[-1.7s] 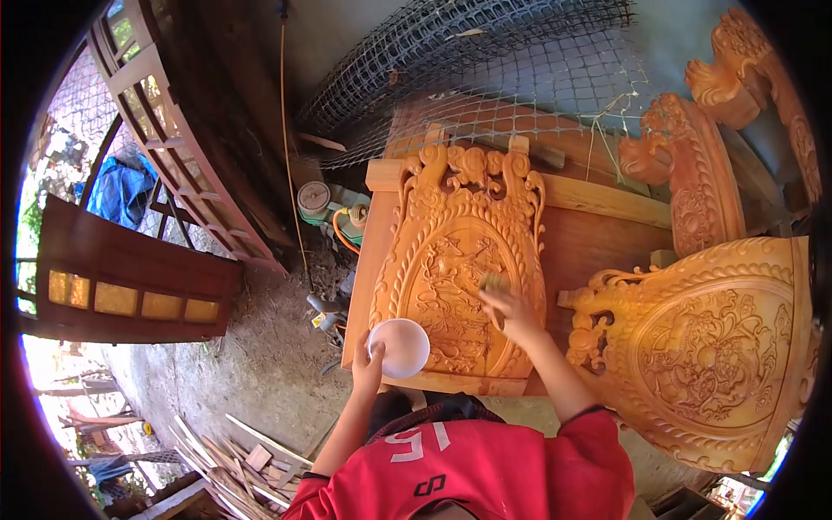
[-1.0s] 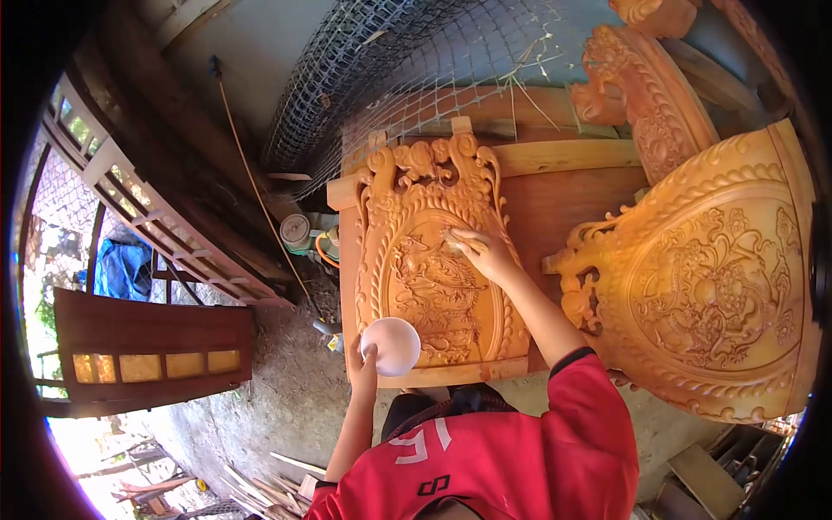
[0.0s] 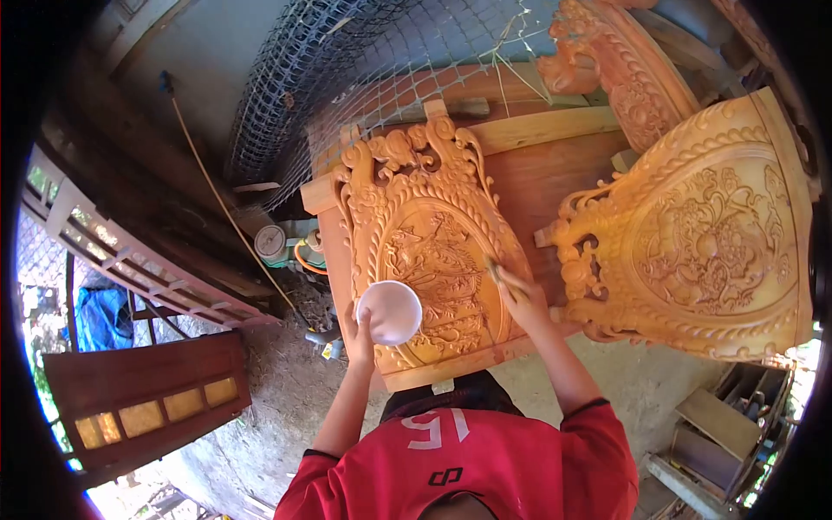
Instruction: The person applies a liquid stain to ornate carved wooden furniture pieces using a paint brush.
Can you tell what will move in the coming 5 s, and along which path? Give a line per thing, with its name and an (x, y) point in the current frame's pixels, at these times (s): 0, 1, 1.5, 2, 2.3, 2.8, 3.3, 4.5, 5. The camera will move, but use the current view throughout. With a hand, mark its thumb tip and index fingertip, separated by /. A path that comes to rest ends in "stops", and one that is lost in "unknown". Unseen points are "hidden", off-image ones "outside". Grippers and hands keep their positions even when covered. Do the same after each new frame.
white plastic cup: (389, 312) (353, 316) (356, 324) (351, 326) (341, 321) (339, 331) (335, 331) (341, 342) (329, 335)
wooden-handled paint brush: (502, 279) (464, 374) (465, 368) (417, 394) (501, 356) (387, 344) (423, 359) (400, 254) (376, 302)
left hand: (362, 311)/(354, 304) (325, 319)/(329, 310) (327, 326)/(332, 314) (321, 327)/(329, 316) (312, 324)/(323, 315) (309, 332)/(320, 323) (307, 333)/(315, 324) (310, 344)/(321, 334) (301, 338)/(311, 329)
right hand: (499, 286)/(498, 272) (464, 379)/(459, 365) (471, 388)/(456, 369) (423, 398)/(406, 389) (493, 368)/(490, 352) (388, 345)/(385, 336) (415, 356)/(418, 353) (393, 255)/(395, 245) (375, 306)/(371, 295)

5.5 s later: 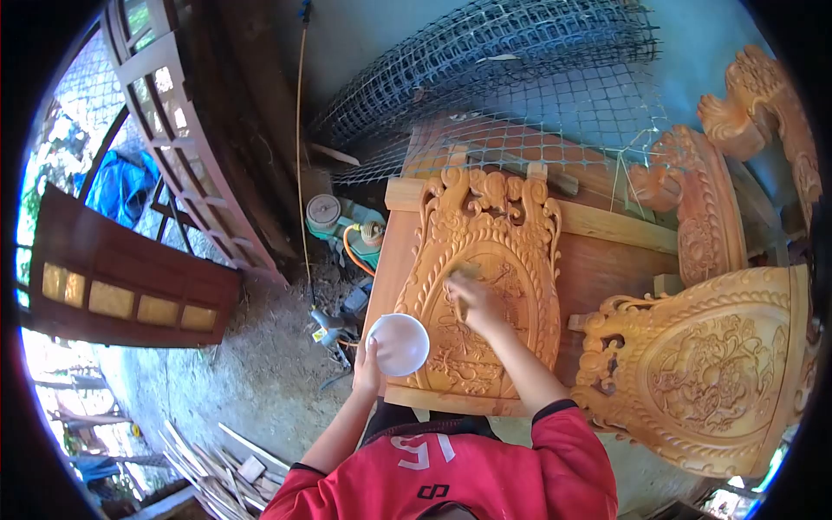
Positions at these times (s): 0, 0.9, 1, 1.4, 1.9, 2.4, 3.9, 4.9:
white plastic cup: (398, 344) (392, 350) (393, 348) (402, 334) (412, 325) (445, 318) (429, 308) (437, 258)
wooden-handled paint brush: (460, 291) (489, 254) (524, 239) (460, 279) (471, 278) (450, 327) (449, 219) (515, 184)
left hand: (371, 339)/(374, 334) (367, 348)/(366, 343) (367, 347)/(368, 342) (374, 333)/(374, 327) (386, 322)/(384, 317) (428, 311)/(415, 299) (405, 300)/(406, 288) (410, 257)/(415, 248)
right hand: (462, 295)/(452, 281) (486, 253)/(480, 248) (518, 241)/(515, 230) (458, 289)/(450, 277) (467, 284)/(462, 274) (446, 333)/(440, 319) (445, 214)/(442, 208) (509, 181)/(512, 172)

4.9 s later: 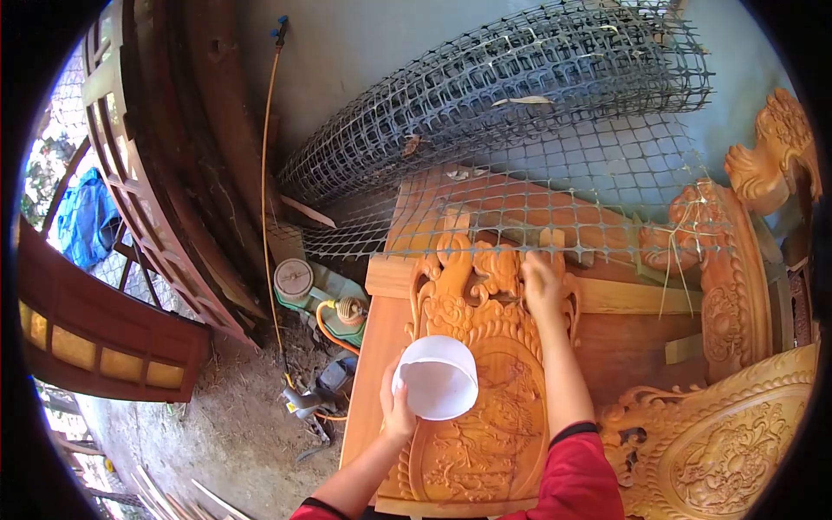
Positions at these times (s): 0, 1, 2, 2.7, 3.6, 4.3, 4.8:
white plastic cup: (437, 377) (432, 390) (436, 389) (460, 480) outside outside (603, 511)
wooden-handled paint brush: (534, 269) (486, 245) (546, 369) (509, 513) hidden hidden outside
left hand: (402, 381)/(406, 359) (390, 395)/(400, 366) (387, 402)/(402, 362) (437, 476)/(437, 448) outside outside/(618, 519) (605, 491)/(607, 482)
right hand: (527, 266)/(530, 252) (480, 246)/(478, 237) (559, 373)/(556, 354) outside/(493, 505) unknown

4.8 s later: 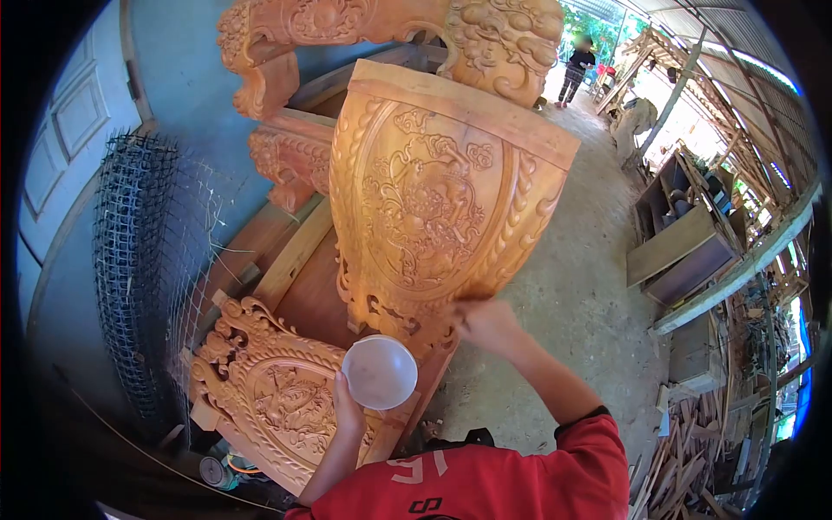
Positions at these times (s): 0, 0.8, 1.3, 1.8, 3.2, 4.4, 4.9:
white plastic cup: (380, 372) (376, 375) (379, 377) (384, 380) (394, 390) (347, 378) (347, 384)
wooden-handled paint brush: (455, 316) (493, 198) (439, 251) (450, 178) (444, 255) (439, 333) (469, 298)
left hand: (336, 373)/(353, 360) (332, 371)/(355, 360) (337, 372)/(360, 363) (340, 375)/(362, 367) (349, 386)/(370, 373) (314, 374)/(347, 353) (319, 379)/(349, 361)
right hand: (462, 326)/(456, 311) (474, 212)/(482, 205) (452, 268)/(431, 254) (465, 181)/(444, 159) (457, 276)/(439, 259) (451, 335)/(434, 324) (476, 304)/(459, 288)

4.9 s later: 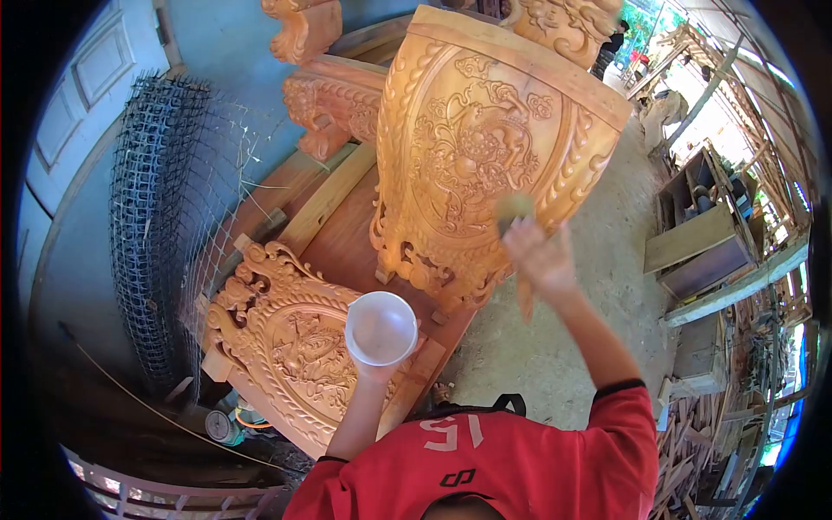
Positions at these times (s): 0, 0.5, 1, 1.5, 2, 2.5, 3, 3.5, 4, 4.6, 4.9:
white plastic cup: (381, 329) (383, 329) (393, 333) (391, 336) (373, 333) (359, 320) (362, 323) stops
wooden-handled paint brush: (517, 244) (512, 251) (504, 279) (556, 139) (495, 182) (500, 133) (489, 73) (469, 36) (457, 0) (406, 56) (425, 24)
left hand: (351, 322)/(386, 305) (349, 323)/(374, 308) (362, 322)/(394, 311) (357, 325)/(389, 312) (341, 325)/(370, 311) (321, 315)/(349, 300) (323, 315)/(350, 302) stops
right hand: (524, 252)/(510, 233) (513, 257)/(508, 243) (511, 286)/(499, 262) (560, 150)/(548, 119) (502, 190)/(487, 169) (512, 139)/(497, 115) (496, 74)/(481, 58) (473, 39)/(462, 25) (458, 8)/outside (396, 58)/(415, 59) (431, 41)/(414, 24)

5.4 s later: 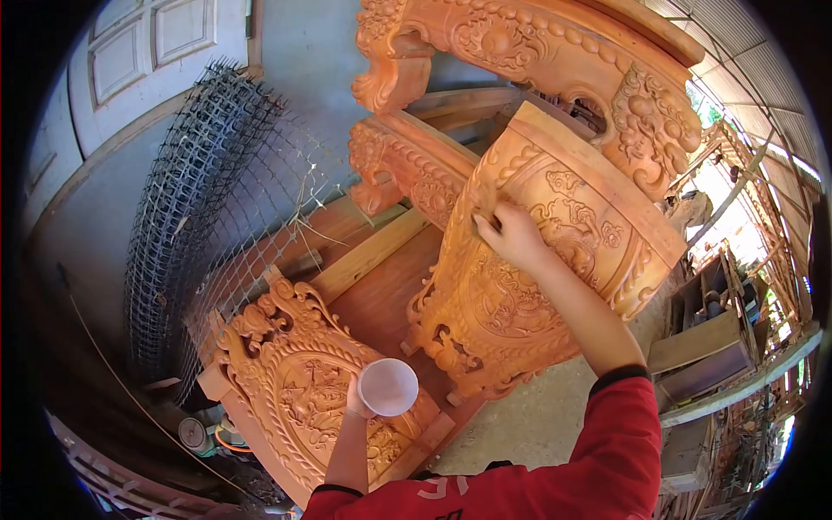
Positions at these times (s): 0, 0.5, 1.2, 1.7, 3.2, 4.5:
wooden-handled paint brush: (487, 208) (498, 276) (539, 252) (538, 250) (516, 334) (623, 271)
right hand: (476, 229)/(480, 224) (500, 283)/(488, 257) (527, 245)/(523, 217) (521, 253)/(515, 230) (520, 339)/(506, 316) (606, 258)/(613, 232)

